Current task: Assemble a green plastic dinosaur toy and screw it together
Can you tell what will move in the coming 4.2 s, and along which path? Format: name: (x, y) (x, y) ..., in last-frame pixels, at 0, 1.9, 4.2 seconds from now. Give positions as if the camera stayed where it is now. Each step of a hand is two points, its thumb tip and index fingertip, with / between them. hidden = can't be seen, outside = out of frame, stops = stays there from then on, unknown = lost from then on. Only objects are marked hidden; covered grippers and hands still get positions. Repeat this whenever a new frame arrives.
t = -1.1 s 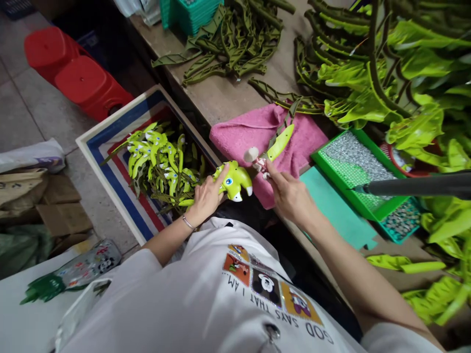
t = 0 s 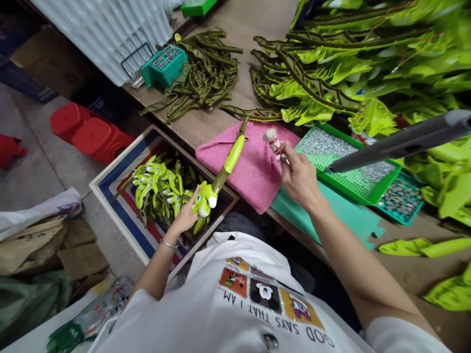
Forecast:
green plastic dinosaur toy: (219, 180) (248, 115) hidden
cloth-wrapped hammer with black handle: (283, 157) (285, 178) (285, 178)
left hand: (208, 209)/(201, 186) (237, 170)/(228, 166) (126, 183)/(125, 185)
right hand: (282, 162)/(283, 143) (437, 160)/(428, 149) (221, 188)/(230, 183)

